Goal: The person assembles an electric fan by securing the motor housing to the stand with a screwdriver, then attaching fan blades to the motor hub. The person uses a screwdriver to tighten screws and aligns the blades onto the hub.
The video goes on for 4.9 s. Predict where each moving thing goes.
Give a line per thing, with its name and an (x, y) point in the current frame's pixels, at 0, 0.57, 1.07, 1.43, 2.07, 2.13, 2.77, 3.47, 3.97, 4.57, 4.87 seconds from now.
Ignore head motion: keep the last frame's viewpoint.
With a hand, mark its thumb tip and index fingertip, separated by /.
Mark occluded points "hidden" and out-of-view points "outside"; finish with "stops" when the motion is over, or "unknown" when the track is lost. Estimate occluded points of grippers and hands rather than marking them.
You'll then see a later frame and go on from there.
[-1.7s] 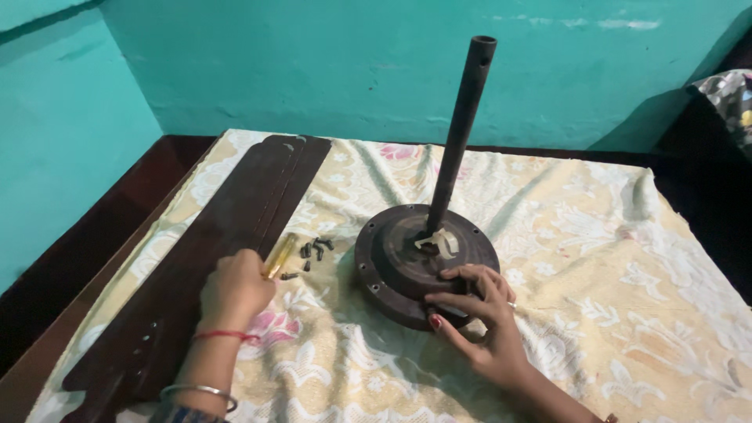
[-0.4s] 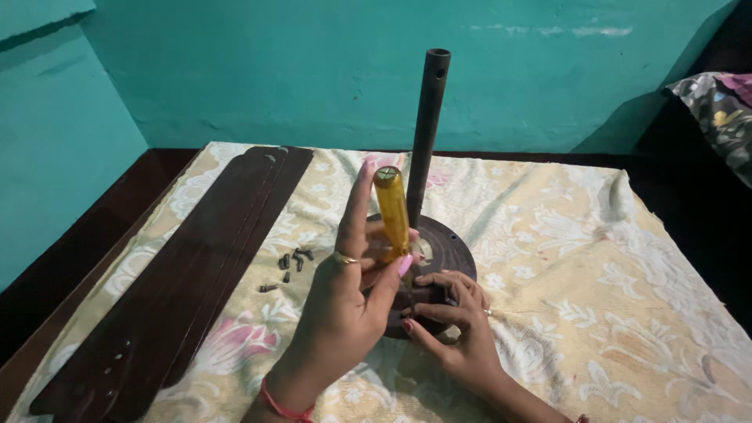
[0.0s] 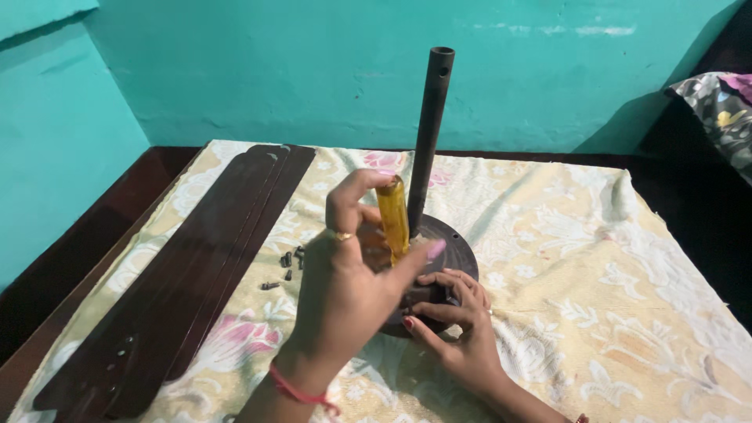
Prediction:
yellow-handled screwdriver: (398, 244) (409, 230) (419, 223) (428, 221) (439, 214) (441, 217) (431, 215) (431, 204) (445, 224) (435, 207) (449, 213)
left hand: (423, 241)/(383, 164) (434, 228)/(423, 146) (458, 201)/(441, 133) (453, 197)/(453, 143) (473, 194)/(472, 143) (476, 199)/(468, 148) (465, 198)/(450, 149) (454, 194)/(445, 150) (464, 206)/(463, 158) (460, 205)/(455, 144) (459, 223)/(464, 167)
right hand: (410, 327)/(412, 313) (410, 330)/(414, 314) (411, 330)/(411, 312) (411, 327)/(416, 311) (413, 327)/(420, 309) (414, 326)/(420, 309) (415, 325)/(418, 309) (416, 326)/(419, 310) (417, 330)/(421, 308) (417, 334)/(420, 309) (416, 343)/(421, 310)

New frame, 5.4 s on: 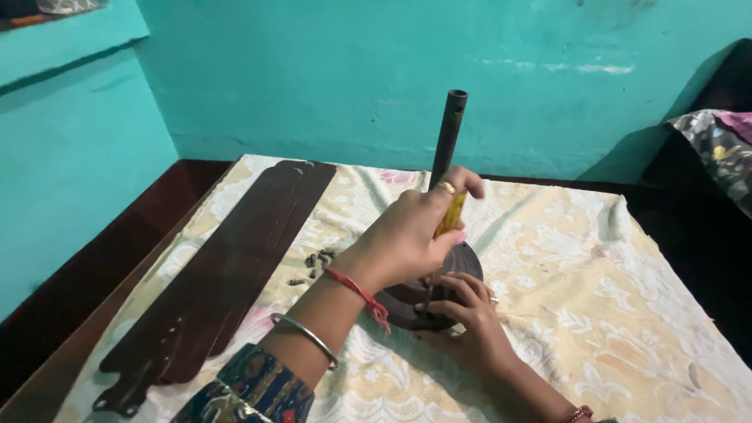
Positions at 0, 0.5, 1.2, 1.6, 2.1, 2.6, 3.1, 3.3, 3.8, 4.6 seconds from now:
yellow-handled screwdriver: (445, 229) (325, 227) (265, 284) (253, 289) (265, 278) (316, 236) (364, 214) (372, 220) (391, 223) (397, 227)
dark fan motor housing with rod: (425, 276) (421, 266) (417, 268) (416, 267) (411, 265) (424, 264) stops
small dark screw: (296, 282) (296, 282) (296, 282) (335, 286) (392, 293) (393, 302) hidden hidden hidden (396, 301)
left hand: (465, 232)/(476, 186) (336, 201)/(306, 160) (259, 246)/(229, 230) (247, 250)/(220, 236) (260, 243)/(231, 223) (325, 205)/(288, 162) (387, 206)/(357, 156) (397, 215)/(367, 163) (411, 221)/(405, 164) (417, 221)/(421, 161)
right hand: (423, 340)/(426, 310) (394, 342)/(387, 299) (429, 313)/(416, 288) (278, 294)/(284, 294) (395, 300)/(389, 284) (403, 308)/(395, 296) (399, 310)/(399, 294) (396, 311)/(401, 297) (396, 312)/(401, 293) (396, 316)/(394, 300)

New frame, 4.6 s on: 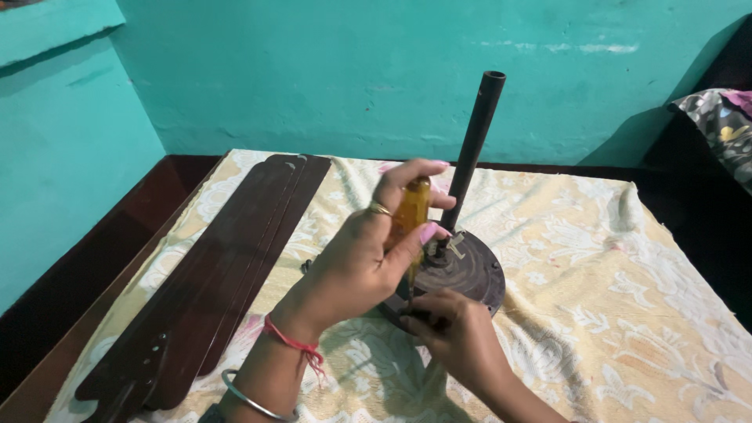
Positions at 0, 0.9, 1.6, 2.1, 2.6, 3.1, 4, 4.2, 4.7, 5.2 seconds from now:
yellow-handled screwdriver: (414, 235) (416, 225) (432, 227) (440, 220) (428, 227) (433, 235) (419, 230) (424, 229) stops
left hand: (437, 227)/(441, 158) (441, 222)/(438, 144) (464, 211)/(455, 153) (458, 223)/(462, 155) (439, 226)/(449, 157) (461, 223)/(456, 166) (443, 224)/(439, 162) (448, 225)/(440, 161) (452, 230)/(441, 167) (451, 230)/(438, 159)

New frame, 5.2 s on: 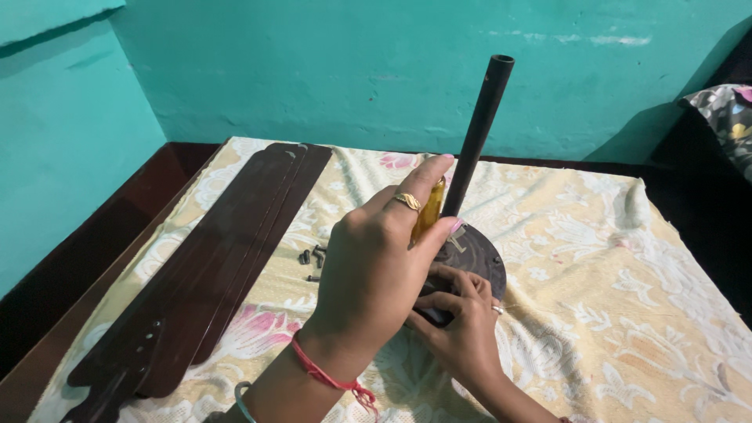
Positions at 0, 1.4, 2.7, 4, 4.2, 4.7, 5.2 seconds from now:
yellow-handled screwdriver: (427, 226) (414, 228) (398, 233) (417, 214) (424, 199) (434, 223) (430, 215)
left hand: (453, 223)/(441, 148) (443, 220)/(425, 158) (426, 225)/(400, 169) (435, 199)/(442, 137) (440, 201)/(442, 144) (456, 214)/(458, 160) (455, 203)/(464, 138)

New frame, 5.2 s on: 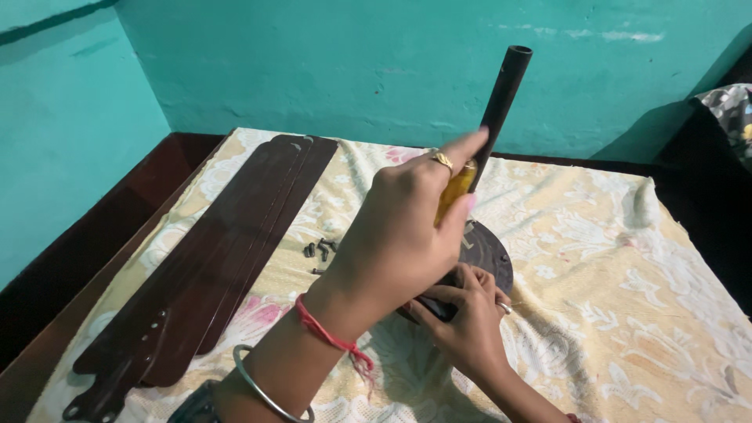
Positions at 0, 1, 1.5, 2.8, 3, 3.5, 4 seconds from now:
yellow-handled screwdriver: (447, 207) (449, 203) (451, 211) (362, 197) (283, 224) (275, 268) (277, 272)
dark fan motor housing with rod: (452, 263) (452, 263) (452, 263) (436, 258) (435, 261) (442, 258) (447, 256)
left hand: (473, 195)/(485, 128) (480, 198)/(479, 127) (476, 211)/(496, 150) (369, 177)/(334, 103) (286, 196)/(247, 163) (276, 230)/(254, 219) (280, 234)/(258, 222)
right hand: (412, 311)/(418, 289) (413, 309)/(419, 289) (410, 321)/(414, 290) (407, 324)/(412, 287) (453, 341)/(441, 310) (424, 345)/(422, 302) (447, 342)/(445, 315)

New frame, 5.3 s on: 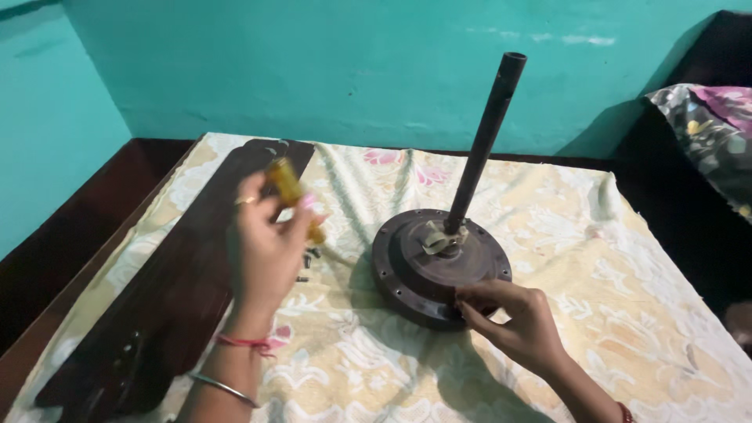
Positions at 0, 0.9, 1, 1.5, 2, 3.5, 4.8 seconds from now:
yellow-handled screwdriver: (308, 223) (497, 227) (504, 230) (502, 229) (504, 228) (510, 226) (529, 209)
small dark screw: (458, 301) (476, 306) (477, 306) (478, 308) hidden hidden hidden
left hand: (310, 200)/(280, 170) (512, 228)/(497, 164) (520, 230)/(513, 170) (526, 225)/(507, 162) (530, 222)/(517, 165) (535, 214)/(526, 142) (572, 198)/(559, 156)
right hand: (465, 307)/(459, 294) (467, 317)/(469, 309) (468, 318)/(469, 308) (470, 323)/(470, 307) (470, 320)/(471, 312) (471, 320)/(470, 313) (473, 318)/(471, 305)

